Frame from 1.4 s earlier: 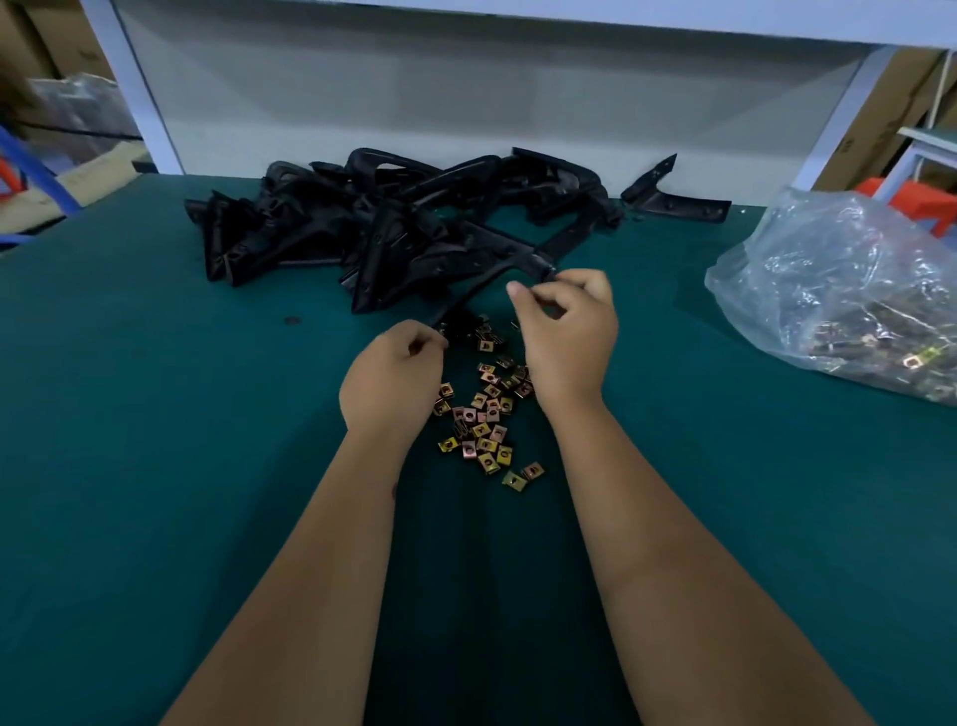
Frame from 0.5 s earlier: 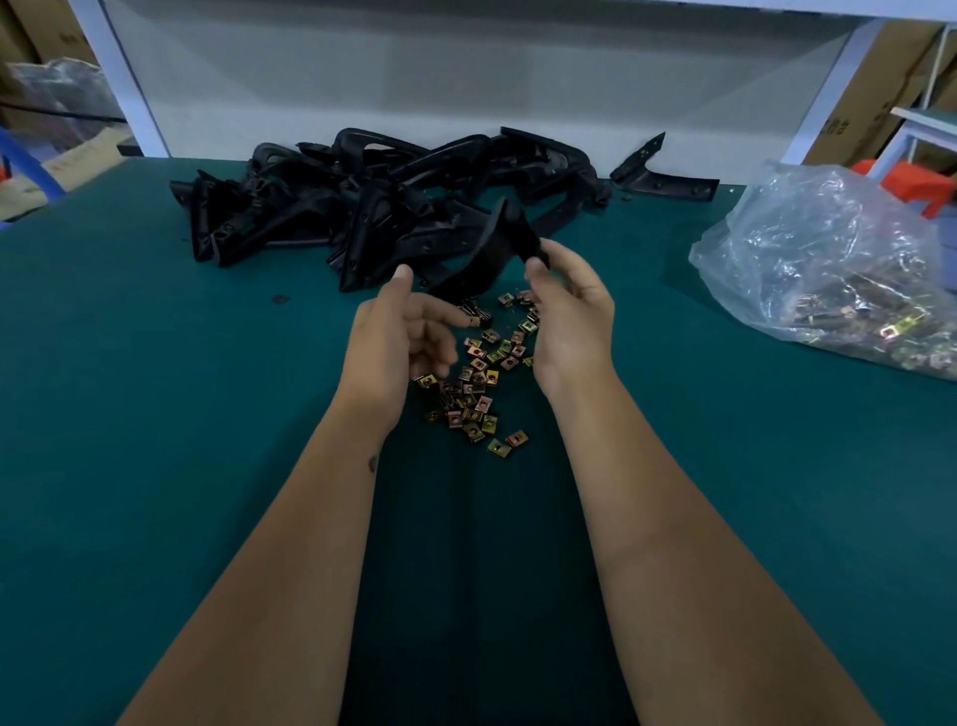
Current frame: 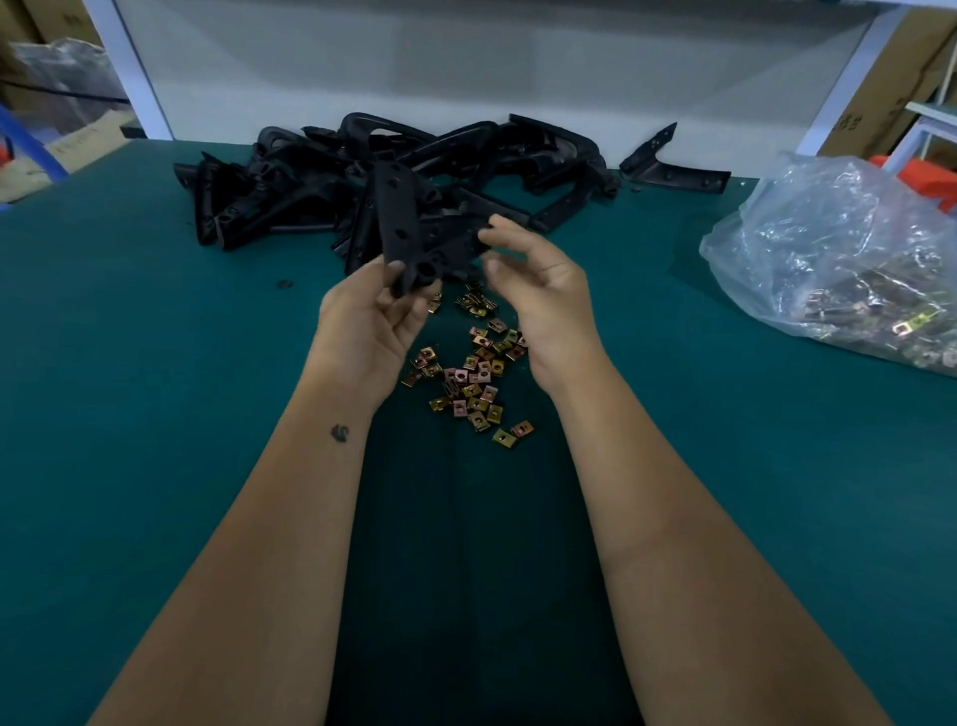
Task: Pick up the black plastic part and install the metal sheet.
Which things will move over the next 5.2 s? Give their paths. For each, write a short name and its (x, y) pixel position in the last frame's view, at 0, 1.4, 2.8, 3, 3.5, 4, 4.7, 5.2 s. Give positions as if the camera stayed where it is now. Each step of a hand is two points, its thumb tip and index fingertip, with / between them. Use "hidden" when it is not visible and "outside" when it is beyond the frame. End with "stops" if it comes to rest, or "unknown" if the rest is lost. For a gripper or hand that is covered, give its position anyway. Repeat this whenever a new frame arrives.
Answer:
black angled plastic bracket: (414, 244) (388, 276) (398, 271) (395, 271) (398, 267) stops
small brass metal clip: hidden (484, 316) (465, 260) (466, 264) (468, 265) (476, 260) hidden hidden
left hand: (395, 266)/(409, 257) (399, 299)/(397, 273) (445, 268)/(427, 266) (442, 269)/(427, 267) (446, 271)/(425, 271) (465, 276)/(430, 265) (464, 275)/(425, 262) (463, 274)/(422, 261)
right hand: (486, 267)/(480, 237) (456, 321)/(455, 312) (461, 273)/(462, 253) (461, 275)/(464, 255) (464, 273)/(469, 262) (473, 269)/(484, 248) (470, 265)/(480, 247) (466, 265)/(484, 255)

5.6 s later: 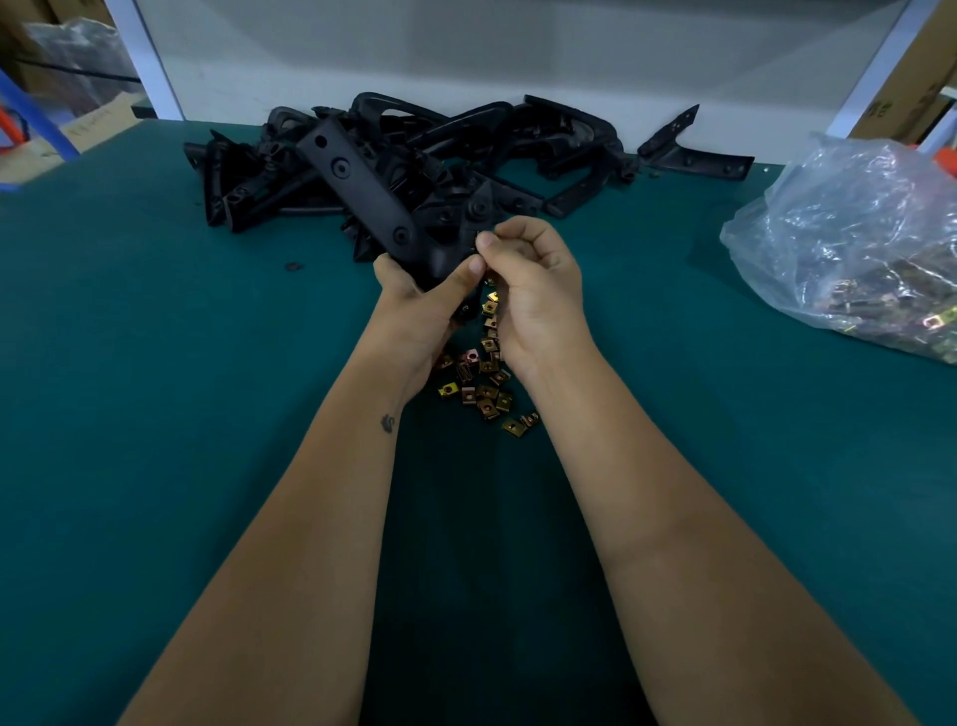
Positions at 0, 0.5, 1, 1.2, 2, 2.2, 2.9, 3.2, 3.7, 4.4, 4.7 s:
black angled plastic bracket: (417, 249) (409, 248) (424, 245) (424, 246) (380, 261) (381, 260) (375, 253) (378, 248) (388, 247) (390, 246) (400, 248)
small brass metal clip: hidden (456, 219) (500, 239) (499, 239) (431, 224) (432, 223) (409, 209) (411, 210) (428, 213) (435, 206) (448, 206)
small brass metal clip: hidden hidden hidden hidden hidden (475, 308) (467, 244) (452, 255) (448, 262) (449, 258) hidden
left hand: (477, 259)/(436, 249) (454, 245)/(471, 237) (492, 292)/(452, 228) (494, 292)/(453, 229) (438, 261)/(397, 253) (438, 258)/(398, 249) (425, 260)/(421, 248) (428, 265)/(431, 243) (436, 266)/(429, 243) (444, 258)/(424, 234) (453, 253)/(425, 225)
right hand: (474, 248)/(493, 238) (487, 224)/(469, 214) (465, 235)/(465, 269) (466, 235)/(478, 279) (473, 303)/(472, 296) (473, 304)/(475, 291) (467, 266)/(461, 232) (464, 257)/(452, 251) (454, 259)/(447, 264) (450, 261)/(447, 270) (457, 259)/(456, 266)

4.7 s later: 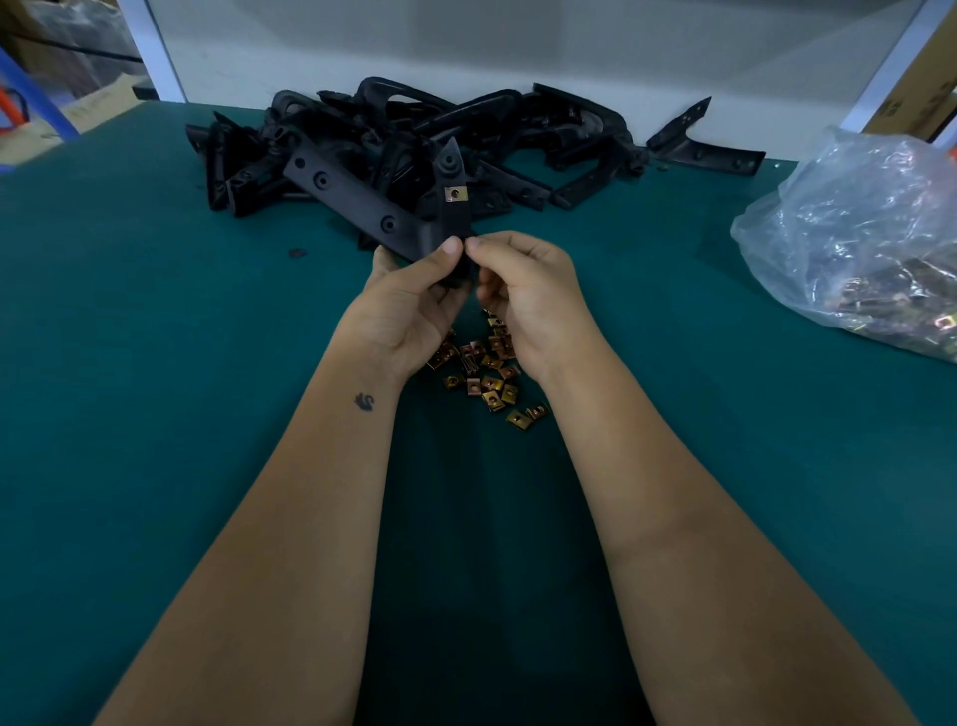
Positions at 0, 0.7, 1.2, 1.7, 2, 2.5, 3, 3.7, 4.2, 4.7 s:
black angled plastic bracket: (407, 235) (404, 237) (410, 240) (414, 239) (405, 240) (395, 235) (395, 242) (397, 237) (500, 219) outside
small brass metal clip: (456, 193) (453, 199) (462, 207) (467, 205) (458, 201) (444, 195) (441, 200) (452, 194) (568, 156) outside
small brass metal clip: hidden hidden hidden hidden hidden (468, 245) (462, 249) (469, 246) (592, 215) outside
left hand: (460, 241)/(432, 213) (456, 246)/(444, 231) (457, 254)/(448, 229) (459, 252)/(452, 232) (449, 237)/(449, 232) (443, 259)/(435, 219) (440, 262)/(433, 226) (440, 260)/(441, 236) (525, 233)/(527, 227) outside
right hand: (465, 248)/(464, 255) (459, 252)/(464, 265) (463, 262)/(470, 273) (463, 261)/(472, 273) (461, 248)/(458, 259) (428, 246)/(453, 238) (438, 245)/(468, 280) (439, 241)/(465, 262) (549, 248)/(546, 245) outside

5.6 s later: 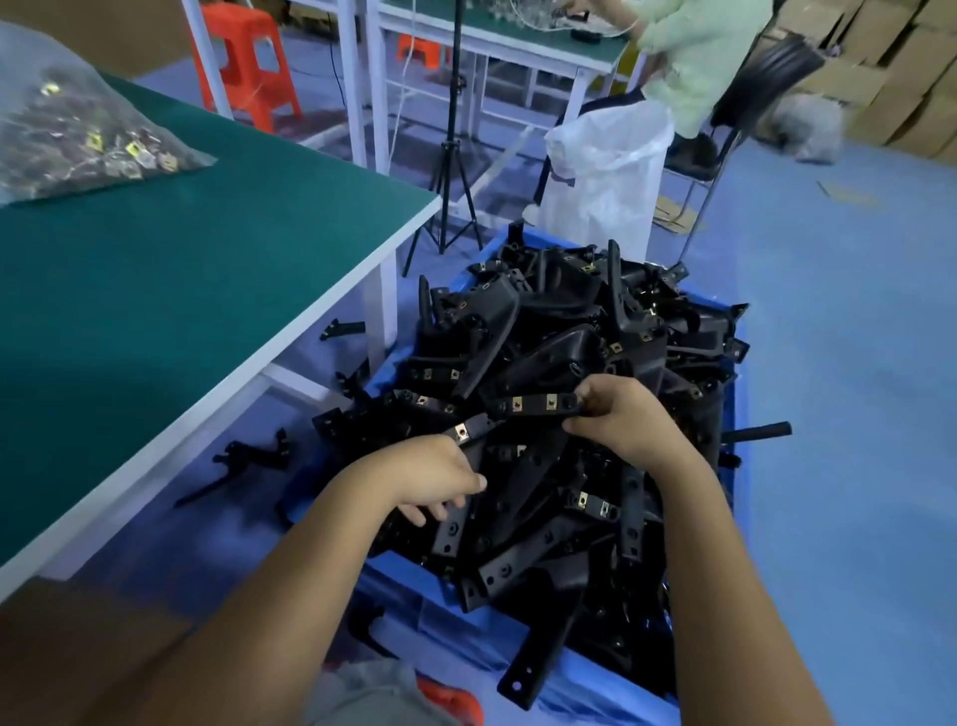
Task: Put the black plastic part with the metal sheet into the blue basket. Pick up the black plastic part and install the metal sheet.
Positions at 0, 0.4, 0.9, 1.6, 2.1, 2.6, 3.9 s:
left hand: (485, 476)/(479, 487) (474, 463)/(478, 476) outside outside outside outside outside
right hand: (565, 427)/(580, 420) (545, 402)/(547, 365) outside outside outside outside outside

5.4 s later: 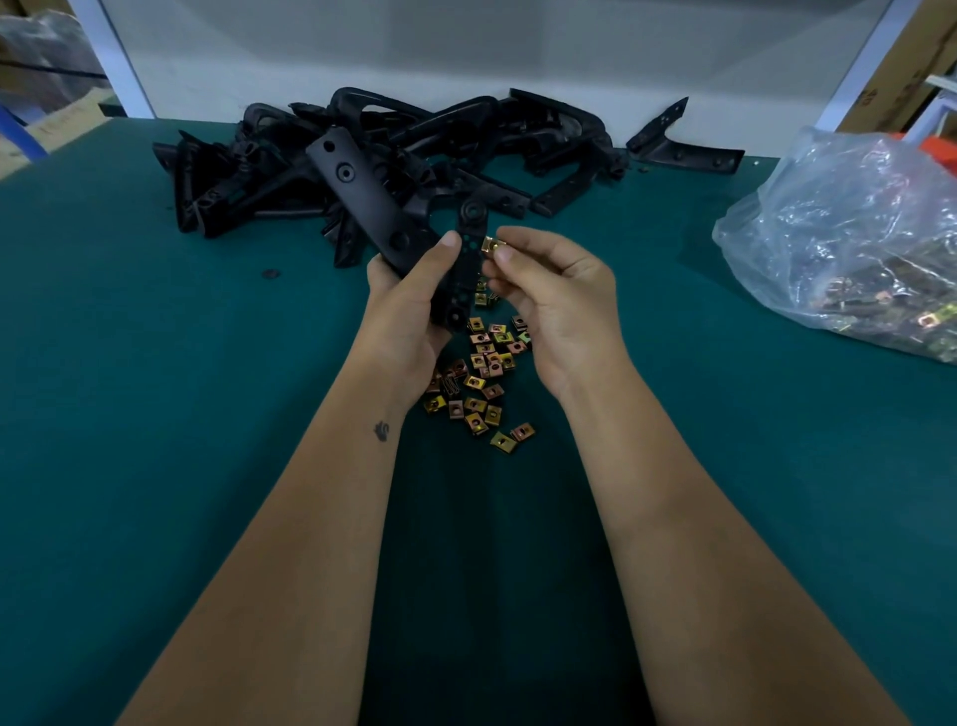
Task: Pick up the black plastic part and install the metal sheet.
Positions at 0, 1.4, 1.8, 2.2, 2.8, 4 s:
black angled plastic bracket: (413, 249) (322, 273) (327, 275) (363, 271) (399, 254) (407, 253)
small brass metal clip: (492, 245) (332, 218) (331, 220) (384, 217) (440, 215) (459, 216)
small brass metal clip: hidden hidden hidden (460, 282) (473, 259) (475, 270)
left hand: (451, 234)/(429, 243) (329, 224)/(346, 241) (328, 226)/(345, 244) (380, 238)/(392, 240) (433, 259)/(451, 242) (453, 256)/(442, 233)
right hand: (493, 260)/(497, 242) (458, 347)/(458, 356) (433, 337)/(412, 341) (469, 286)/(465, 274) (482, 264)/(477, 254) (477, 274)/(475, 265)

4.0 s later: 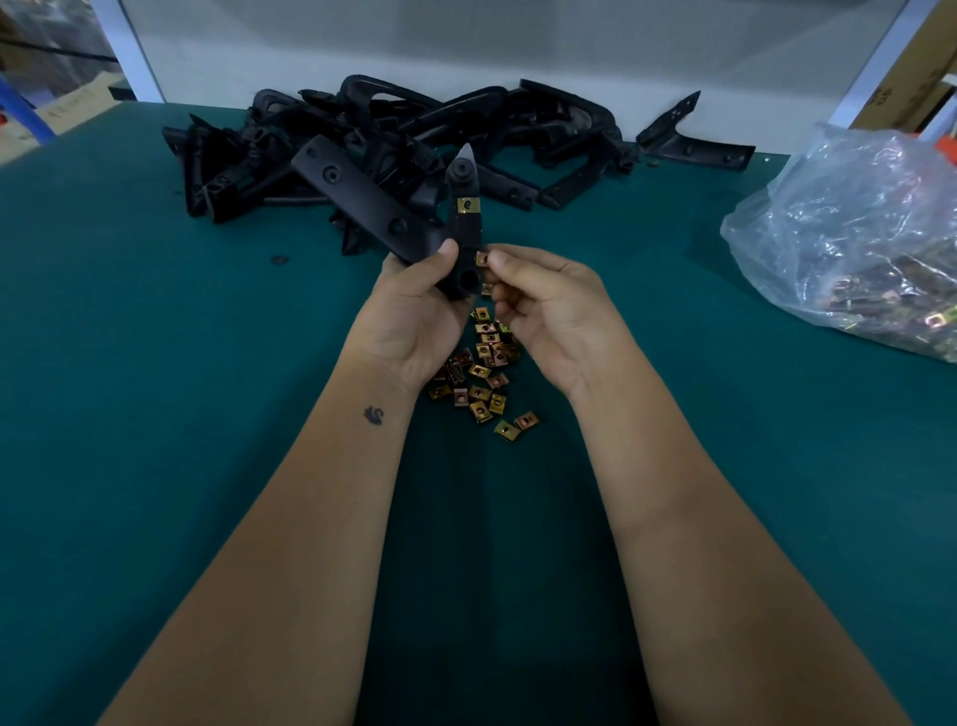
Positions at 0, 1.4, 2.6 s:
black angled plastic bracket: (416, 240) (438, 233) hidden
small brass metal clip: (468, 205) (501, 204) hidden
left hand: (461, 245)/(450, 222) (444, 233)/(450, 220) outside
right hand: (485, 263)/(483, 254) (488, 243)/(502, 284) unknown

